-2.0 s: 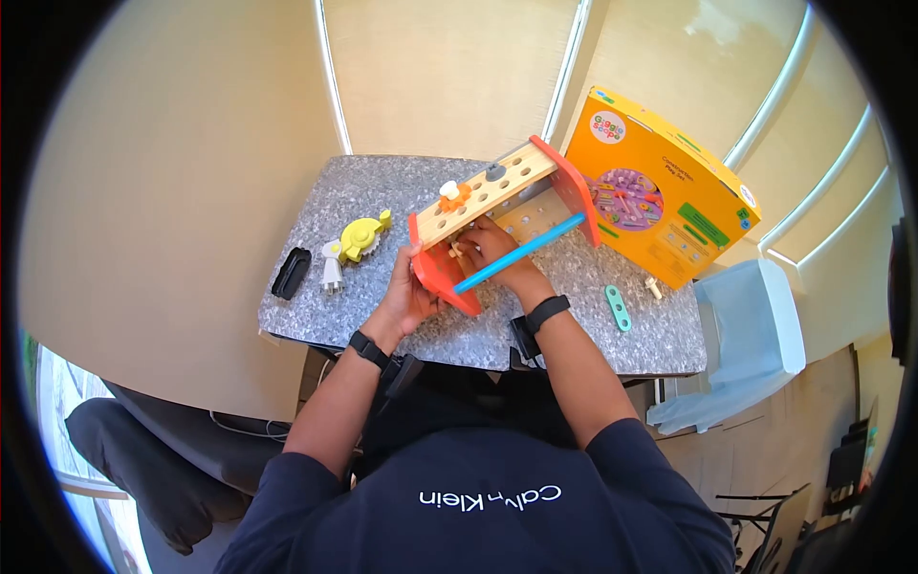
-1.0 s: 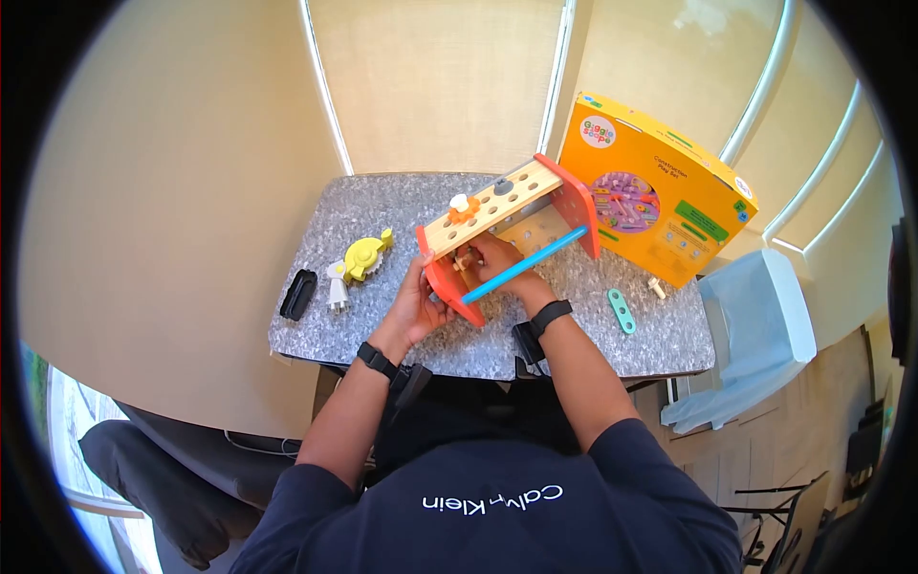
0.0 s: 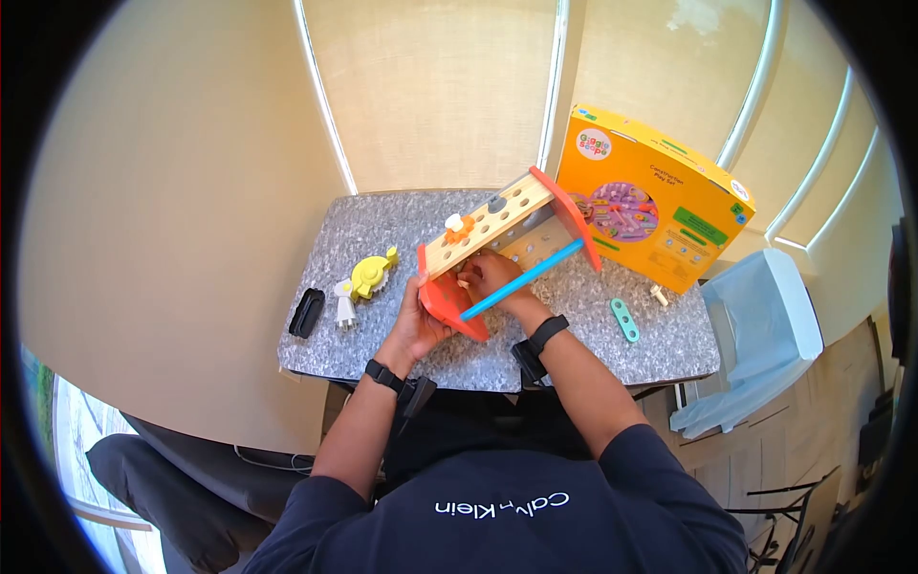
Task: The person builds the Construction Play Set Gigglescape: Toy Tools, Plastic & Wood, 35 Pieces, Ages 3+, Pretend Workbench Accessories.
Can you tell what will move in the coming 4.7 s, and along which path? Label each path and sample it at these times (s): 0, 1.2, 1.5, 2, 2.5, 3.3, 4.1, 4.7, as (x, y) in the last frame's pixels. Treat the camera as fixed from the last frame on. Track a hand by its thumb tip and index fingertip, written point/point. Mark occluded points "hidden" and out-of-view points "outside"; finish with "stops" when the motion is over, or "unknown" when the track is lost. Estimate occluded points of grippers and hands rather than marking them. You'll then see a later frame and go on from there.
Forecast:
right hand: (464, 273)/(467, 269) (468, 276)/(462, 264) (469, 280)/(464, 267) (470, 280)/(466, 267) (470, 280)/(463, 268) (468, 282)/(463, 270) (463, 286)/(453, 267) (462, 292)/(450, 270)

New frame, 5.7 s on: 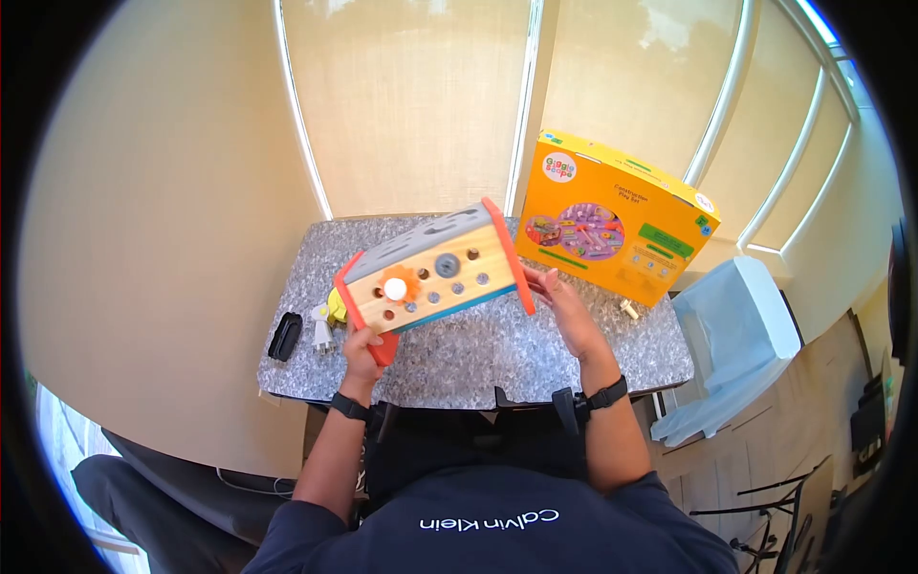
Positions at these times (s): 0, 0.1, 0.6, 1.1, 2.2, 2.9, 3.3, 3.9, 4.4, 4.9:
wooden toy workbench with red ends: (433, 278) (449, 280) (473, 308) stops
white toy bolt: (628, 309) (628, 309) (628, 309) (630, 297) (543, 286) stops
left hand: (374, 334)/(376, 290) (391, 346)/(363, 283) (390, 319)/(387, 295) (406, 320)/(389, 291) (472, 323)/(444, 280) stops
right hand: (542, 270)/(519, 260) (545, 274)/(521, 274) (531, 320)/(534, 294) (625, 300)/(628, 285) (550, 291)/(545, 270) (531, 272)/(552, 270) (530, 270)/(531, 268) (531, 278)/(547, 274) (526, 261)/(525, 241) (536, 279)/(552, 277)

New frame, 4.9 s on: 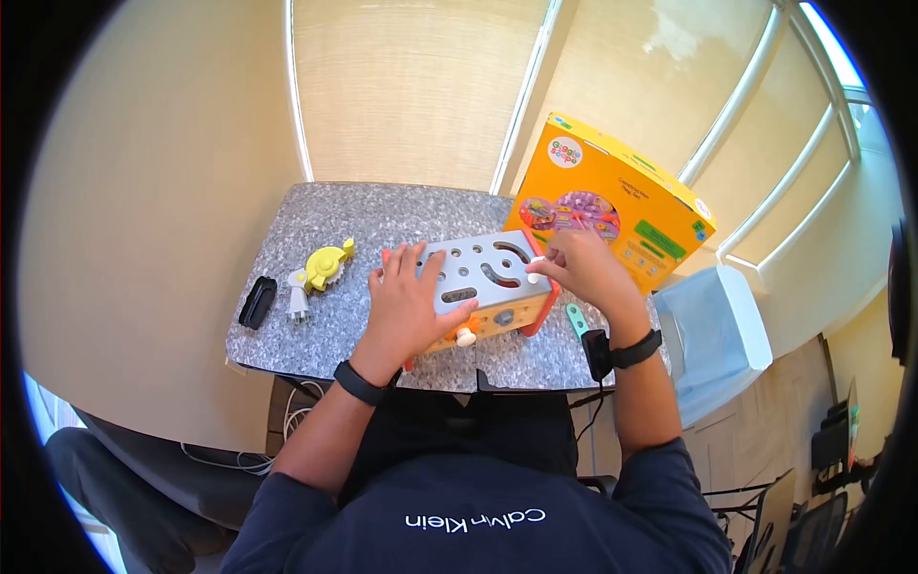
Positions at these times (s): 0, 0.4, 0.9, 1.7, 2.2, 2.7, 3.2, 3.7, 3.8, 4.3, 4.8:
teal three-hole strip: (578, 321) (578, 321) (578, 321) (578, 321) (578, 321) (578, 321) (578, 321) (578, 321) (578, 321) (579, 319) (547, 273)
left hand: (467, 302)/(439, 251) (466, 301)/(437, 251) (465, 301)/(438, 251) (466, 301)/(439, 250) (467, 301)/(439, 251) (466, 301)/(439, 251) (467, 302)/(440, 252) (465, 307)/(439, 249) (460, 315)/(437, 247) (424, 323)/(390, 230) (426, 323)/(386, 228)
right hand: (536, 262)/(552, 262) (536, 255)/(541, 255) (538, 235)/(558, 241) (536, 269)/(542, 257) (538, 261)/(542, 249) (536, 263)/(550, 257) (532, 268)/(544, 252) (536, 281)/(532, 253) (540, 290)/(540, 247) (579, 331)/(588, 311) (557, 289)/(558, 251)

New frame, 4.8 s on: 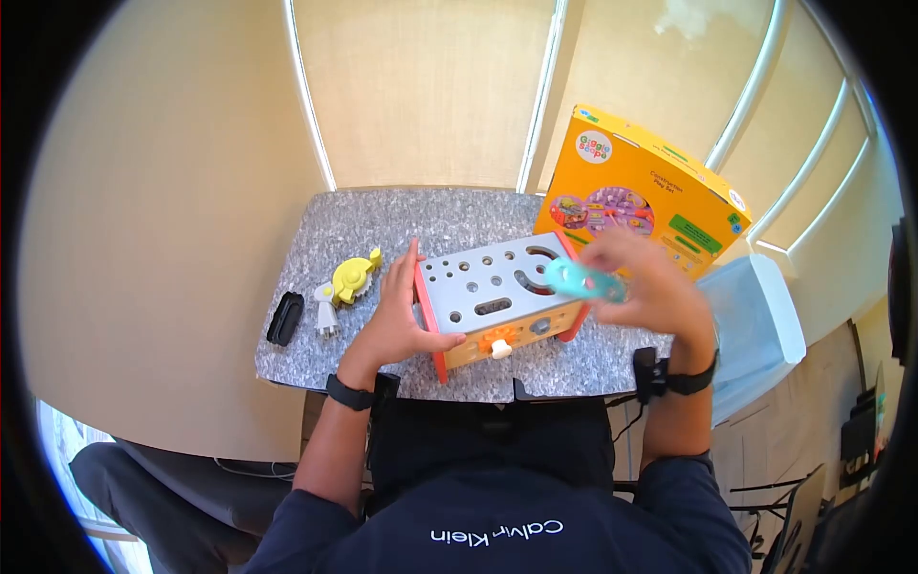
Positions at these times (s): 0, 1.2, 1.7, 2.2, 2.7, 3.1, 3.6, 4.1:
teal three-hole strip: (585, 283) (465, 310) stops
yellow toy circular saw: (349, 283) (360, 277) (416, 207) (438, 240) (455, 269) (454, 269) (452, 289) (454, 265)
left hand: (459, 337)/(413, 239) (341, 296)/(330, 271) (413, 227)/(412, 177) (430, 250)/(432, 213) (435, 259)/(449, 228) (423, 263)/(447, 223) (402, 277)/(446, 224) (413, 261)/(445, 217)
right hand: (596, 299)/(595, 258) (513, 281)/(488, 266) (511, 283)/(486, 265) (511, 281)/(486, 265) (508, 279)/(484, 260) (527, 318)/(496, 280) (504, 358)/(489, 330) (498, 338)/(503, 295)

